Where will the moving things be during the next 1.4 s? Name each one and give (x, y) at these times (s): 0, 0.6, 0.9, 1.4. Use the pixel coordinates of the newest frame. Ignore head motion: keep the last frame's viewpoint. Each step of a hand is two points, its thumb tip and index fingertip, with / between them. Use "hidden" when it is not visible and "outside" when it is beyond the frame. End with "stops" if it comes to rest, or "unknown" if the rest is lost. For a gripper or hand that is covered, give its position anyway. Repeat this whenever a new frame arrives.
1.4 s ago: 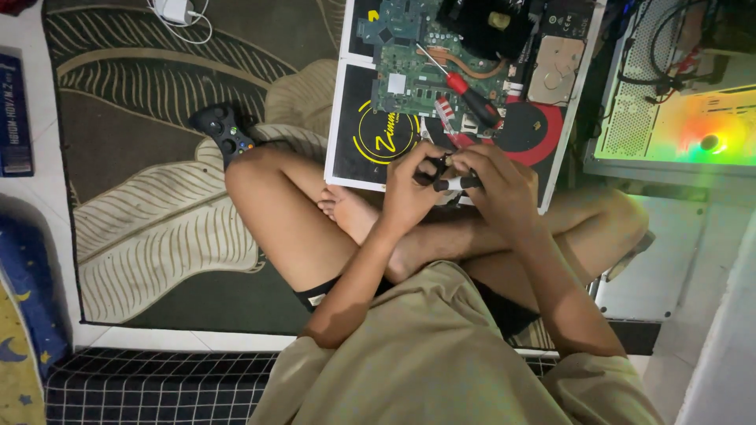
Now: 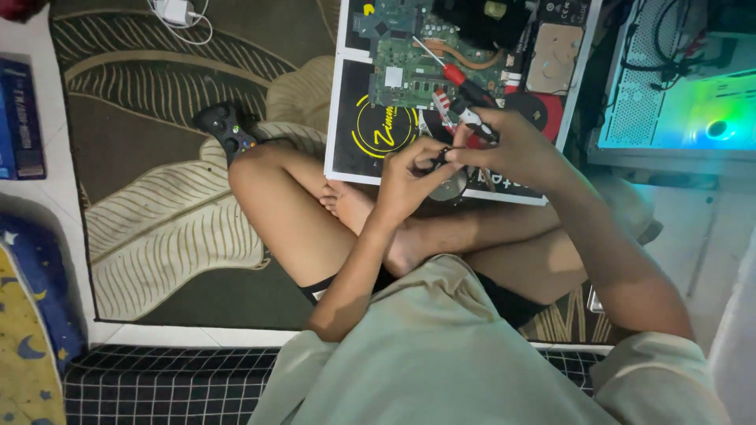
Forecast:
black and silver precision screwdriver: (474, 123) (541, 110) (518, 125) (497, 124)
left hand: (454, 167)/(446, 154) (449, 161)/(446, 137) (451, 160)/(456, 135) (444, 163)/(447, 144)
right hand: (456, 162)/(457, 150) (520, 128)/(566, 83) (496, 140)/(581, 106) (481, 138)/(545, 106)

